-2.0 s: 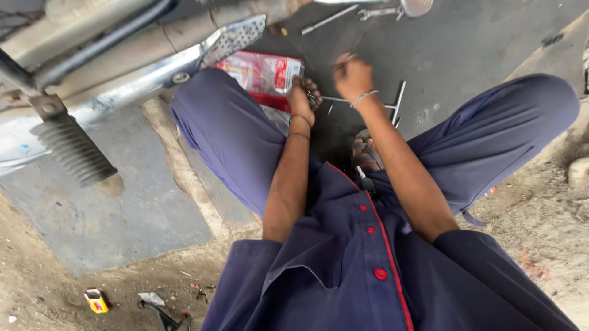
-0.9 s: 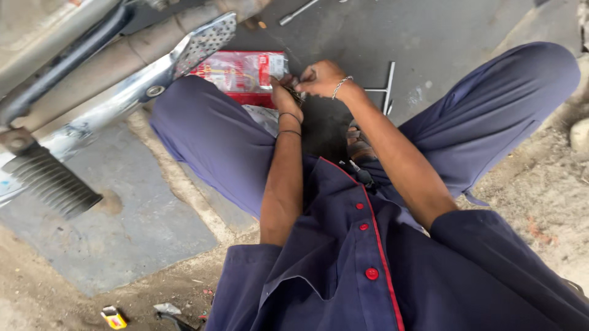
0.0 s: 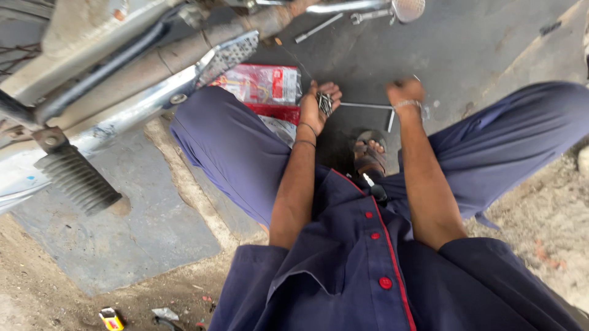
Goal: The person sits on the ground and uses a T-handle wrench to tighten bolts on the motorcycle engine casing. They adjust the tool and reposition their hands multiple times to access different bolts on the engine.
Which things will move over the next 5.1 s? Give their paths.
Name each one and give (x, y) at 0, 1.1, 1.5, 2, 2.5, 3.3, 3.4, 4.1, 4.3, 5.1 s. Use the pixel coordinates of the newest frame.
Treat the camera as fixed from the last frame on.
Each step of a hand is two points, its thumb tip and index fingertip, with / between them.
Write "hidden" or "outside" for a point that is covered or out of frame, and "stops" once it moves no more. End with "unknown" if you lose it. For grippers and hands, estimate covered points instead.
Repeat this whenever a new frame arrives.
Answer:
steel T-handle socket wrench: (366, 106) (366, 106) (353, 112) (354, 111) (416, 145) (461, 170) (459, 175) (462, 192) (415, 191) (514, 124)
handful of steel bolts: (324, 102) (318, 104) (324, 101) (335, 91) (296, 79) (289, 89) (289, 89) (287, 78) (297, 81) (329, 92)
long steel bolt: hidden hidden hidden hidden hidden hidden hidden hidden (292, 81) outside
left hand: (313, 74)/(336, 77) (302, 74)/(322, 81) (319, 71)/(334, 78) (333, 63)/(347, 66) (298, 71)/(306, 41) (302, 58)/(320, 47) (305, 57)/(325, 52) (319, 82)/(344, 80) (301, 53)/(334, 79) (318, 32)/(326, 71)
right hand: (386, 82)/(394, 83) (338, 102)/(341, 100) (357, 105)/(364, 89) (365, 108)/(364, 104) (443, 127)/(450, 123) (463, 116)/(467, 99) (463, 116)/(468, 99) (461, 119)/(470, 99) (426, 119)/(424, 110) (448, 84)/(429, 95)

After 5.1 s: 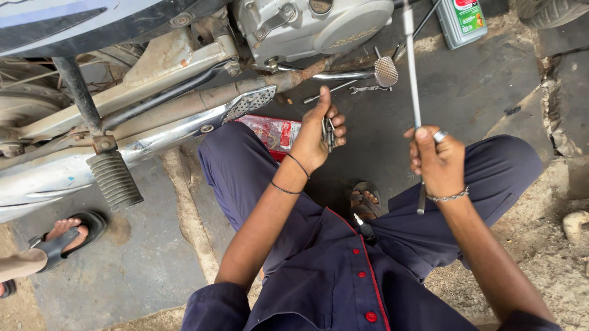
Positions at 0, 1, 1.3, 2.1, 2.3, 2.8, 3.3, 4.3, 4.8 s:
steel T-handle socket wrench: (415, 103) (421, 83) (419, 83) (424, 78) (423, 75) (440, 62) (436, 64) stops
handful of steel bolts: (329, 132) (365, 132) (376, 123) (386, 123) (387, 109) (389, 101) (397, 101) (398, 93) (393, 86)
left hand: (322, 89)/(327, 117) (390, 84)/(399, 100) (399, 78)/(408, 91) (420, 89)/(434, 83) (416, 78)/(433, 67) (424, 53)/(431, 57) (435, 43)/(434, 59) (433, 28)/(443, 44) (419, 32)/(436, 36)
right hand: (419, 131)/(407, 140) (426, 103)/(414, 112) (426, 104)/(413, 113) (426, 93)/(422, 109) (423, 91)/(419, 105) (448, 77)/(435, 89) (448, 81)/(433, 90) (446, 83)/(432, 88) (439, 85)/(426, 86)

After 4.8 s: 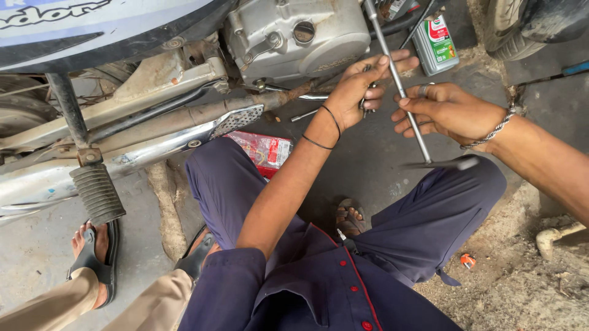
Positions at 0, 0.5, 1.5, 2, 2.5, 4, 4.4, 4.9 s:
steel T-handle socket wrench: (399, 83) (399, 81) (405, 109) (386, 95) (378, 89) (376, 127) (379, 106) (371, 98)
handful of steel bolts: (365, 103) (364, 100) (351, 118) (342, 136) (346, 121) (312, 112) (337, 101) (332, 94)
long steel bolt: hidden hidden hidden (364, 111) (371, 109) (312, 32) outside outside
left hand: (385, 57)/(400, 62) (387, 62)/(396, 63) (349, 98)/(363, 71) (348, 94)/(364, 98) (368, 119)/(373, 117) (317, 55)/(332, 58) (359, 63)/(374, 63) (355, 63)/(369, 61)
right hand: (405, 103)/(395, 104) (403, 100)/(396, 103) (391, 129)/(395, 123) (375, 115)/(383, 117) (384, 105)/(386, 111) (391, 135)/(375, 145) (384, 111)/(366, 118) (375, 109)/(361, 112)

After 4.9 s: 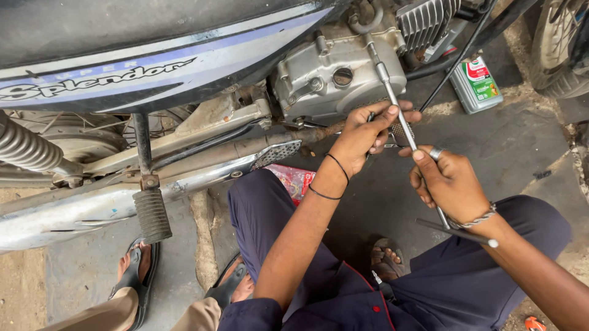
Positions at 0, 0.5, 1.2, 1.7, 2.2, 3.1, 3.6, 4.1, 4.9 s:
steel T-handle socket wrench: (411, 143) (408, 132) (406, 131) (405, 130) (403, 129) (402, 130) (420, 161) (404, 160) (401, 145)
handful of steel bolts: (371, 138) (370, 138) (372, 132) (375, 134) (374, 138) (373, 132) (350, 174) (360, 176) (347, 188)
long steel bolt: (372, 52) (369, 40) stops
long steel bolt: hidden hidden hidden hidden hidden hidden hidden (373, 169) (363, 160)
left hand: (395, 109)/(409, 108) (395, 112)/(407, 106) (397, 97)/(402, 106) (385, 90)/(391, 105) (382, 93)/(401, 96) (390, 92)/(402, 96) (347, 155)/(359, 141) (359, 155)/(374, 135) (365, 167)/(374, 170)
right hand: (416, 154)/(401, 157) (414, 133)/(395, 143) (411, 136)/(396, 143) (410, 135)/(396, 142) (406, 136)/(393, 141) (402, 138)/(393, 143) (413, 180)/(413, 180) (387, 177)/(397, 178) (404, 156)/(404, 165)

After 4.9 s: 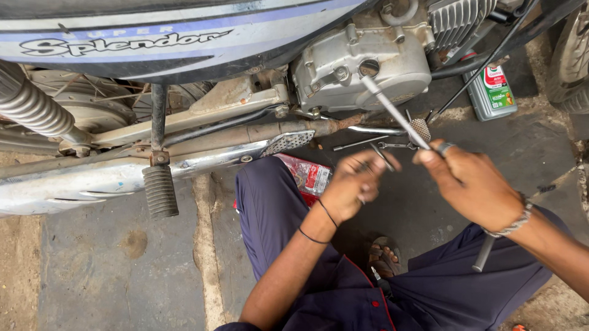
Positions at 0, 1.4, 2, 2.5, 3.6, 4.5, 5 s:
steel T-handle socket wrench: (423, 145) (406, 190) (391, 164) (385, 161) (378, 144) (380, 142) (383, 140)
handful of steel bolts: (362, 184) (338, 142) hidden hidden (349, 120) stops
long steel bolt: (382, 157) (353, 115) (356, 56) (357, 55) (353, 44) stops
left hand: (383, 164)/(392, 168) (356, 122)/(368, 123) (357, 86)/(363, 69) (354, 82)/(361, 68) (372, 99)/(373, 115) (377, 102)/(383, 112) (370, 107)/(380, 108)
right hand: (426, 157)/(423, 166) (400, 198)/(403, 205) (388, 152)/(378, 171) (380, 150)/(369, 168) (389, 125)/(364, 145) (390, 135)/(369, 146) (395, 136)/(372, 145)

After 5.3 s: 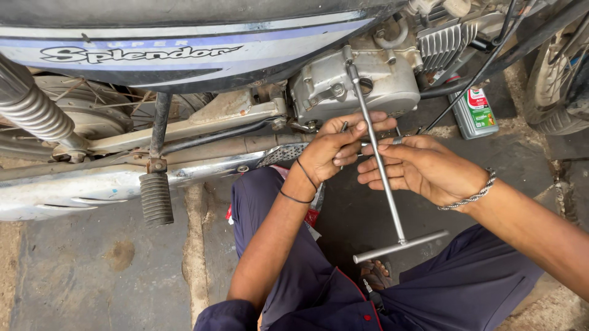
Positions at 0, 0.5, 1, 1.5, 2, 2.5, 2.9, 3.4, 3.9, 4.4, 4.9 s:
steel T-handle socket wrench: (376, 153) (372, 151) (375, 151) (374, 149) (372, 149) (371, 148) (363, 156) (360, 158) (377, 146) (384, 175) (391, 172)
handful of steel bolts: (345, 134) (342, 130) (342, 131) (345, 131) (344, 129) (344, 128) (337, 145) (345, 144) (346, 134) (340, 177) (344, 200)
left hand: (358, 122)/(374, 122) (358, 118)/(375, 117) (355, 118)/(373, 118) (361, 116)/(375, 118) (360, 112)/(373, 118) (361, 115)/(373, 118) (349, 117)/(366, 117) (352, 105)/(364, 119) (366, 113)/(368, 124) (340, 157)/(352, 136) (353, 172)/(365, 176)
right hand: (385, 146)/(366, 153) (380, 153)/(362, 160) (384, 154)/(365, 157) (381, 150)/(366, 155) (380, 152)/(363, 154) (379, 151)/(363, 154) (365, 154)/(356, 158) (363, 155)/(349, 156) (380, 148)/(365, 147) (371, 189)/(371, 188) (378, 182)/(385, 188)

